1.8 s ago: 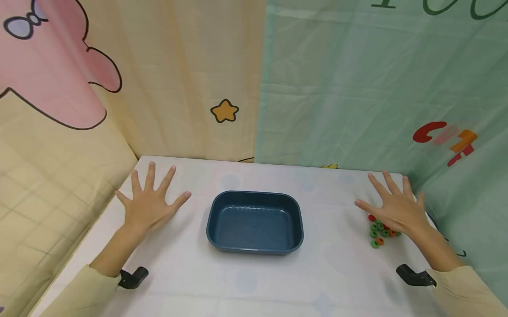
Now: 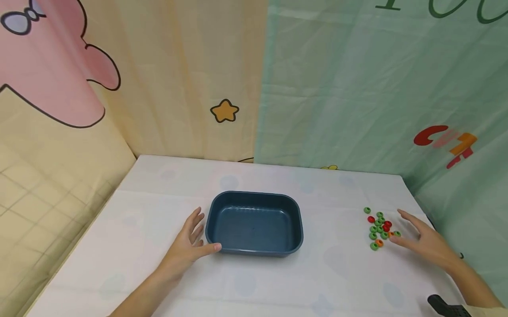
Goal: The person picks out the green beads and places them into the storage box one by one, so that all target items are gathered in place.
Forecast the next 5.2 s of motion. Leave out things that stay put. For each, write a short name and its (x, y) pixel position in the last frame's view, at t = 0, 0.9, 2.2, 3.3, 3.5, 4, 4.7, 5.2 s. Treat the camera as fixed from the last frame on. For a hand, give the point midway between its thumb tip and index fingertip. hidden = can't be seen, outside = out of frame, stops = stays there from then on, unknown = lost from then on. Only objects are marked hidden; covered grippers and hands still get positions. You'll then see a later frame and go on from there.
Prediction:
green bead: (397, 233) (397, 233) (368, 211) (329, 194) (320, 193) (303, 191) (273, 187) (249, 188)
left hand: (207, 226) (213, 235) stops
right hand: (395, 224) (395, 235) (370, 210) (326, 196) (318, 195) (300, 194) (268, 190) (244, 192)

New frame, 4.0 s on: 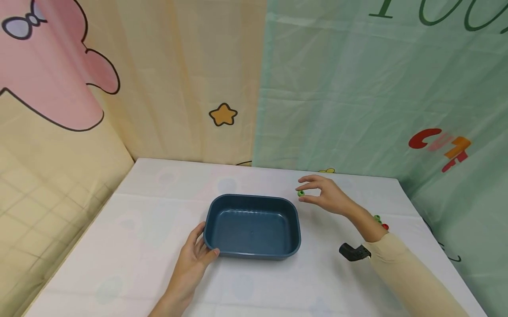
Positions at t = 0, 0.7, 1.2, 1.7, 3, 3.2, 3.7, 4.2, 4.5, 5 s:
green bead: (300, 194) (270, 190) (246, 191) (229, 191) (222, 247) stops
right hand: (297, 197) (266, 193) (242, 195) (224, 195) (264, 193) (275, 193) (299, 195) (320, 196) (333, 197) (357, 204)

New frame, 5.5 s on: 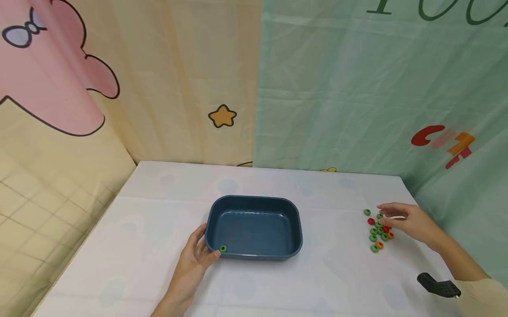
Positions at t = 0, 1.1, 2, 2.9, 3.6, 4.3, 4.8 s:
green bead: (385, 237) (383, 235) (386, 228) (357, 210) (324, 195) (292, 189) (267, 188)
right hand: (380, 215) (383, 238) (385, 232) (356, 213) (324, 199) (291, 193) (266, 191)

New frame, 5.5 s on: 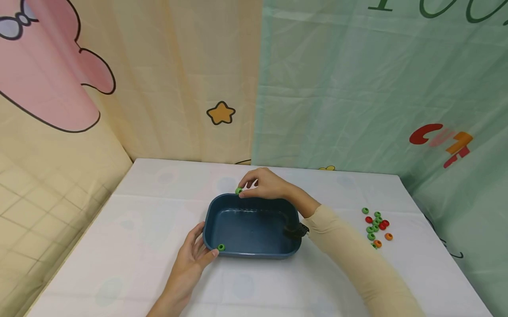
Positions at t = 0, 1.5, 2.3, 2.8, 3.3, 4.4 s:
green bead: (238, 191) (222, 229) stops
right hand: (237, 195) (271, 197) (295, 200) (308, 202) (319, 205) (355, 228)

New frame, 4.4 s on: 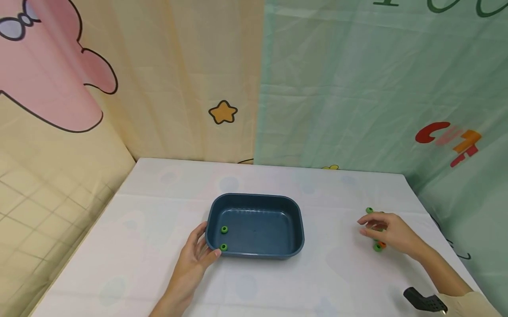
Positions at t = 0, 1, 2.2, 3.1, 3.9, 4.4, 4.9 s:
green bead: (377, 247) (377, 247) (378, 244) (357, 222) (329, 204) (315, 198) (295, 193)
right hand: (359, 229) (376, 247) (375, 247) (355, 225) (327, 207) (312, 201) (292, 197)

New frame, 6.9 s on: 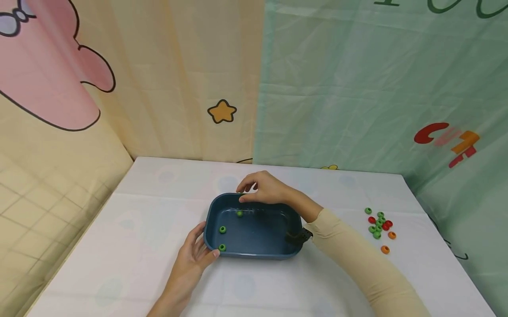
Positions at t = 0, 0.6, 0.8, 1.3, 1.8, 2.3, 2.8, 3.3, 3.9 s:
right hand: (236, 198) (249, 198) (254, 198) (272, 197) (290, 199) (305, 199) (325, 197) (348, 195) (369, 197)

